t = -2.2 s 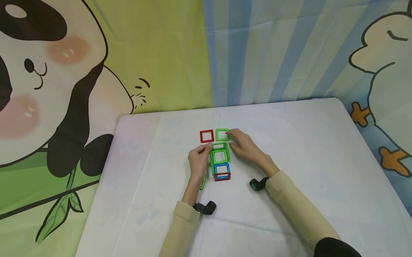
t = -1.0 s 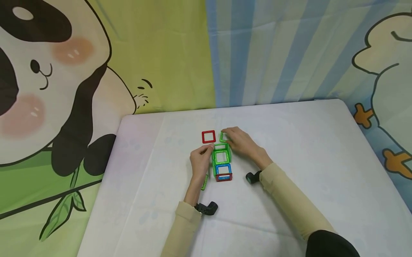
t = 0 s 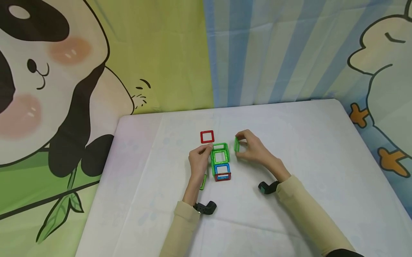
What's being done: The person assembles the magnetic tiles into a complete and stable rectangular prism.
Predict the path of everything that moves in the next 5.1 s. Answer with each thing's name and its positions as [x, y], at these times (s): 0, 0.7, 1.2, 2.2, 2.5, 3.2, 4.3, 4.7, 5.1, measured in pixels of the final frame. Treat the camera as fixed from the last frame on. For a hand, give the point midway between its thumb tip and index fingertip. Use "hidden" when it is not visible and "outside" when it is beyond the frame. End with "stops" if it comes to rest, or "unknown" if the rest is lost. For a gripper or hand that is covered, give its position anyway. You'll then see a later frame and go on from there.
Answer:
green square magnetic tile: [237, 145] [238, 161] [234, 167] [231, 167] [231, 167] [235, 155] [233, 149] stops
left hand: [211, 145] [211, 145] [211, 145] [211, 145] [210, 145] [208, 153] [205, 152] [203, 138] [208, 135]
right hand: [235, 145] [238, 161] [234, 167] [231, 169] [229, 169] [241, 157] stops

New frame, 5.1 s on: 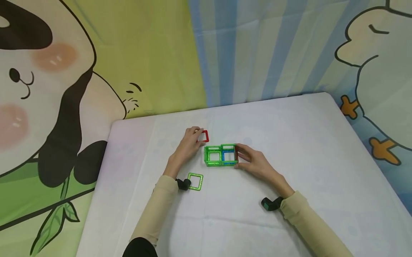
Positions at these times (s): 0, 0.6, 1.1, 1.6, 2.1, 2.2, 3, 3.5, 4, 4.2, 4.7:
red square magnetic tile: [203, 136] [199, 140] [200, 141] [224, 147] [228, 151] stops
left hand: [202, 136] [198, 140] [201, 140] [226, 149] [230, 152] [229, 152] [227, 152] [205, 156] [195, 175] [196, 179] [195, 182]

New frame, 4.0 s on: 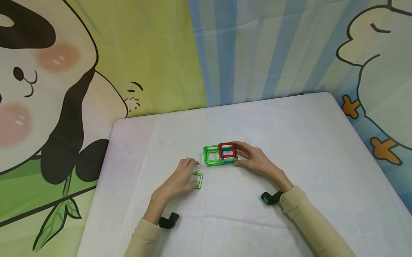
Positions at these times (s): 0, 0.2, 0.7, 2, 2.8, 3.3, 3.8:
green square magnetic tile: [196, 181] [198, 181] [198, 180] [211, 156] [211, 153] [211, 152] [209, 149]
left hand: [195, 173] [197, 177] [195, 180] [212, 157] [214, 153] [206, 154] [205, 152]

